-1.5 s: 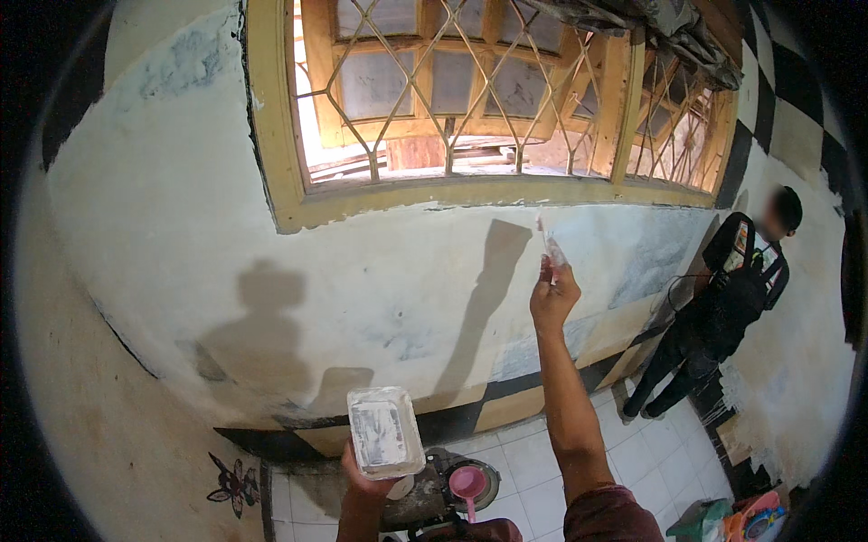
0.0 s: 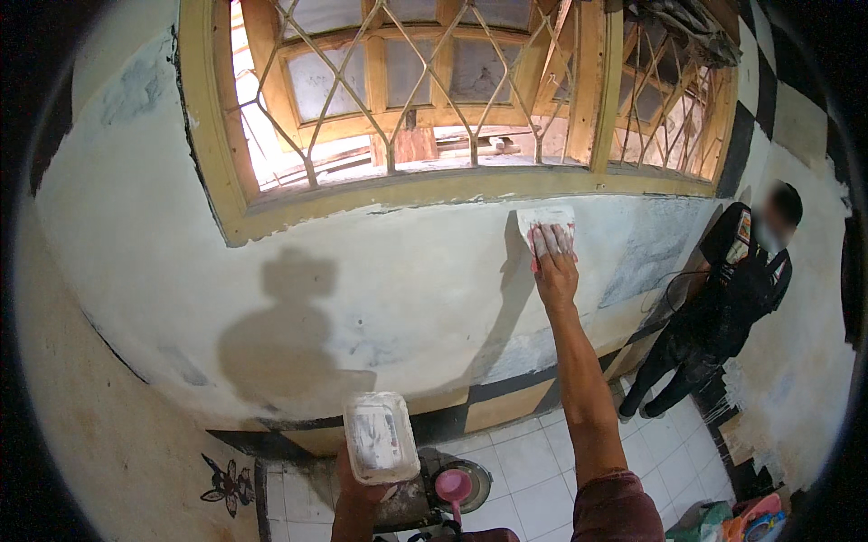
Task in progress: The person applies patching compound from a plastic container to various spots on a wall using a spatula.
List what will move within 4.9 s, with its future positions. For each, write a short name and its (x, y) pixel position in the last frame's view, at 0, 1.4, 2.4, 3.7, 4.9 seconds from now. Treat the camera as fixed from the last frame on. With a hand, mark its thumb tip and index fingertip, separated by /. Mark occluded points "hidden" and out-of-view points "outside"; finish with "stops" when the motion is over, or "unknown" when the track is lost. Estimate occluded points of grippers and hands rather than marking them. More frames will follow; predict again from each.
red plastic spatula: (547, 230) (480, 237) (575, 224) (473, 247) (611, 230)
left hand: (354, 436)/(379, 422) (345, 436)/(373, 422) (326, 433)/(357, 415) (334, 440)/(363, 420) (343, 438)/(366, 421)
right hand: (541, 255)/(535, 231) (472, 251)/(488, 223) (574, 250)/(568, 226) (473, 264)/(489, 244) (602, 246)/(604, 239)

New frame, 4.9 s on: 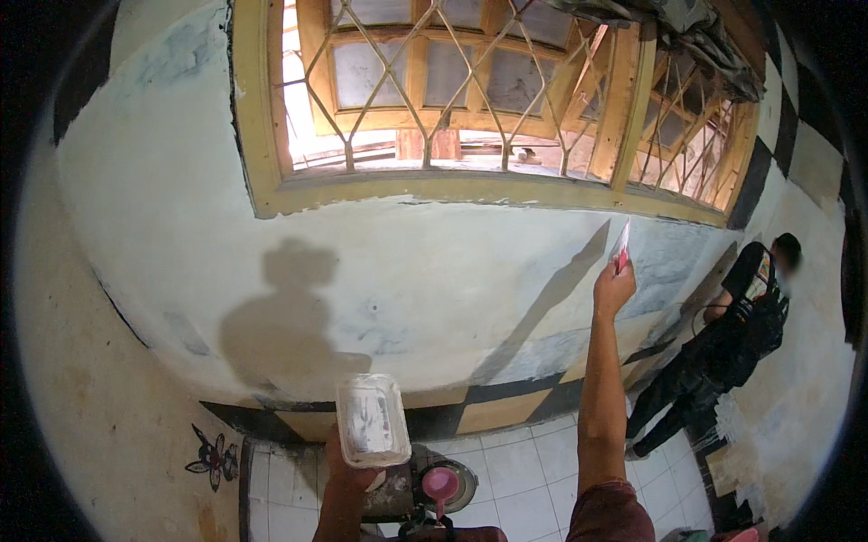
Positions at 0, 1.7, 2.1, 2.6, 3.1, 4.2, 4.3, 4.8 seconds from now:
clear plastic container of compound: (373, 420) (359, 415) (357, 421) (351, 426) (348, 428) stops
red plastic spatula: (623, 247) (582, 302) (607, 239) (563, 268) (371, 286) (432, 291) (420, 300) (562, 251)
left hand: (345, 420)/(369, 405) (326, 414)/(354, 399) (341, 436)/(351, 407) (334, 442)/(343, 416) (323, 435)/(339, 416) (339, 452)/(333, 417) (333, 448)/(332, 414) (324, 427)/(338, 406)
right hand: (612, 260)/(615, 255) (574, 312)/(579, 293) (601, 248)/(603, 248) (561, 288)/(563, 278) (381, 308)/(383, 288) (431, 297)/(438, 282) (428, 317)/(430, 299) (550, 278)/(556, 250)

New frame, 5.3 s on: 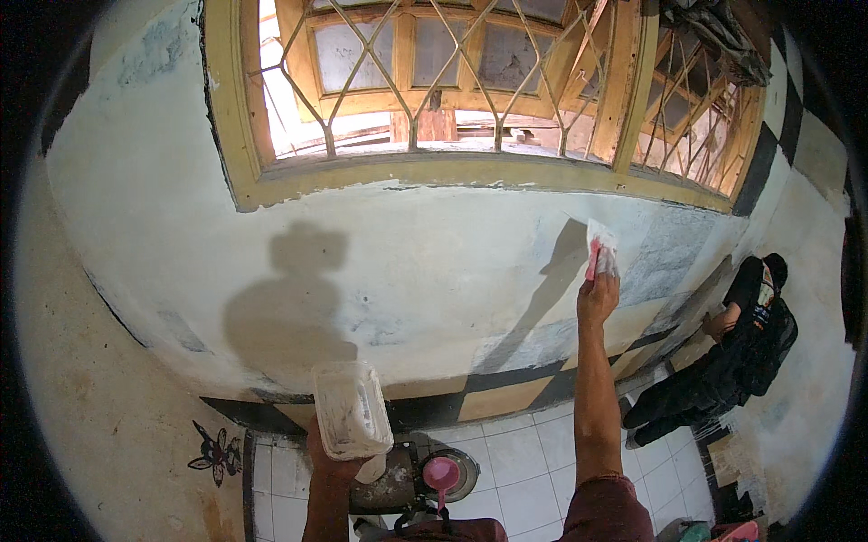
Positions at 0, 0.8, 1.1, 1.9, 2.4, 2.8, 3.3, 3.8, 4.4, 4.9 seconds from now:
clear plastic container of compound: (353, 409) (345, 420) (345, 414) (342, 426) (332, 429) (339, 422) (344, 422) (374, 411) (382, 410) (384, 406)
red plastic spatula: (599, 247) (629, 225) (460, 274) (542, 258) (437, 342) (580, 214) (484, 389) (469, 377) (437, 406) (438, 406)
left hand: (324, 419)/(345, 398) (310, 419)/(338, 398) (312, 420)/(338, 401) (305, 430)/(333, 410) (302, 430)/(323, 412) (309, 425)/(331, 408) (333, 436)/(342, 412) (344, 418)/(369, 399) (344, 410)/(372, 395) (346, 405)/(375, 392)
right hand: (595, 271)/(600, 247) (614, 240)/(616, 236) (454, 305)/(454, 276) (527, 276)/(534, 273) (442, 355)/(442, 346) (573, 233)/(578, 232) (491, 400)/(486, 390) (486, 382)/(486, 374) (441, 395)/(450, 408) (440, 391)/(450, 401)

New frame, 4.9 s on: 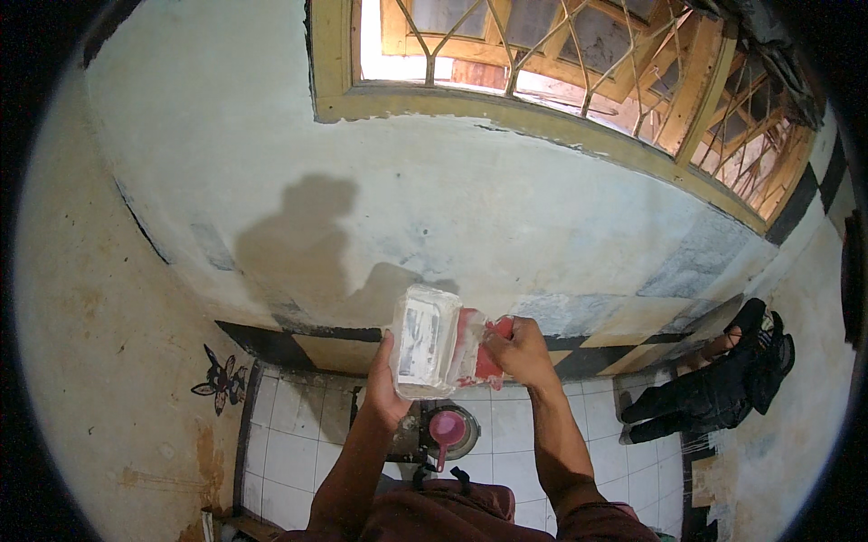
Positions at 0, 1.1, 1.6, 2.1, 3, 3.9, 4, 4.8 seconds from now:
clear plastic container of compound: (426, 341) (426, 347) (424, 348) (430, 350) (431, 329) (429, 334) (430, 334) (377, 332)
red plastic spatula: (483, 347) (469, 346) (460, 347) (448, 344) (463, 351) (462, 331) (457, 334) (403, 330)
left hand: (388, 335)/(418, 326) (389, 342)/(416, 329) (387, 338)/(416, 329) (397, 335)/(423, 331) (395, 314)/(423, 313) (392, 325)/(423, 324) (392, 325)/(423, 324) (341, 326)/(369, 319)
right hand: (488, 332)/(494, 344) (475, 327)/(473, 332) (469, 331)/(465, 334) (453, 326)/(452, 333) (472, 337)/(468, 343) (471, 341)/(471, 342) (466, 344)/(466, 344) (417, 340)/(414, 333)

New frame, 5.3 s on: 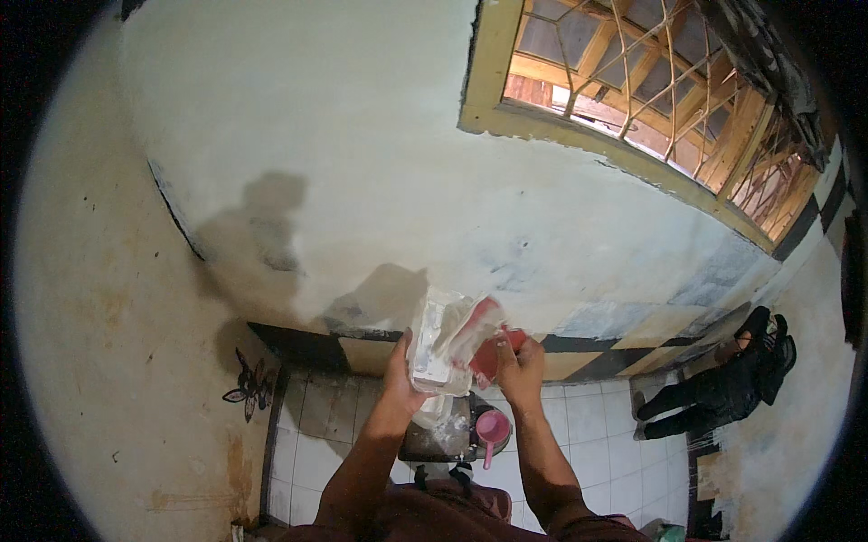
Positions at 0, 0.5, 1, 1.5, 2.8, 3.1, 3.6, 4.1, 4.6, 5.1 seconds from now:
clear plastic container of compound: (442, 341) (407, 355) (399, 355) (416, 349) (379, 349) (352, 349) (344, 338) (359, 338) (354, 343) (345, 342)
red plastic spatula: (486, 341) (421, 363) (430, 359) (453, 351) (486, 274) (532, 279) (465, 272) (496, 287) (511, 233) (501, 265)
left hand: (410, 332)/(437, 328) (379, 339)/(404, 342) (368, 340)/(402, 343) (384, 336)/(413, 334) (346, 343)/(371, 330) (328, 351)/(351, 335) (313, 345)/(342, 327) (337, 342)/(359, 325) (340, 350)/(352, 331) (328, 348)/(348, 329)
right hand: (500, 339)/(495, 346) (436, 353)/(432, 363) (454, 355)/(448, 370) (466, 362)/(460, 363) (464, 293)/(472, 275) (526, 294)/(527, 296) (458, 287)/(464, 279) (493, 305)/(491, 290) (492, 243)/(498, 233) (485, 288)/(488, 280)

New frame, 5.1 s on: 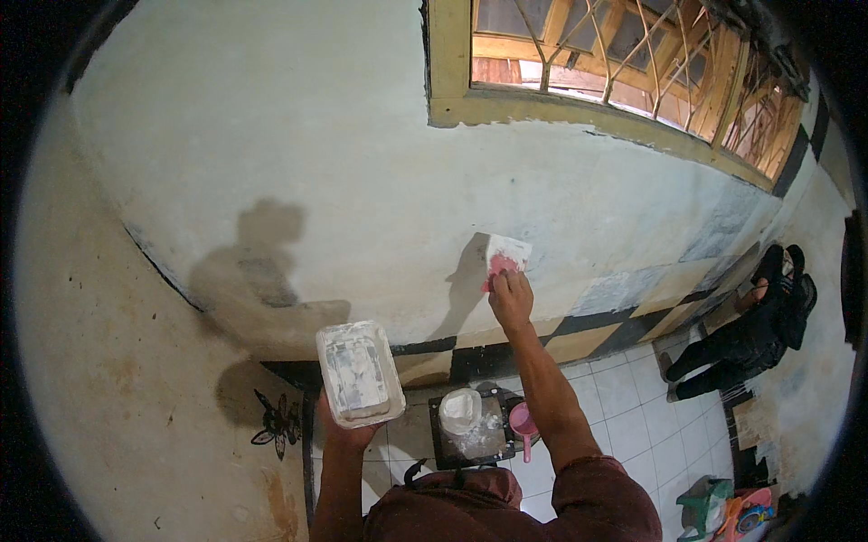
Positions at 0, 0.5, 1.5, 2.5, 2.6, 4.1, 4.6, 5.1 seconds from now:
clear plastic container of compound: (359, 374) (368, 366) (374, 365) (392, 369) (396, 368) (381, 347) (386, 341) (394, 343)
red plastic spatula: (506, 259) (564, 261) (477, 237) (594, 252) (601, 245) (541, 268) (453, 310) (500, 281)
left hand: (342, 384)/(360, 359) (339, 370)/(366, 352) (357, 386)/(369, 356) (364, 375)/(387, 358) (365, 376)/(390, 358) (350, 351)/(379, 336) (354, 342)/(384, 328) (359, 345)/(390, 332)
right hand: (494, 286)/(495, 278) (559, 271)/(560, 271) (468, 264)/(462, 258) (582, 266)/(584, 261) (586, 259)/(588, 256) (534, 278)/(534, 285) (453, 326)/(452, 314) (490, 304)/(489, 299)

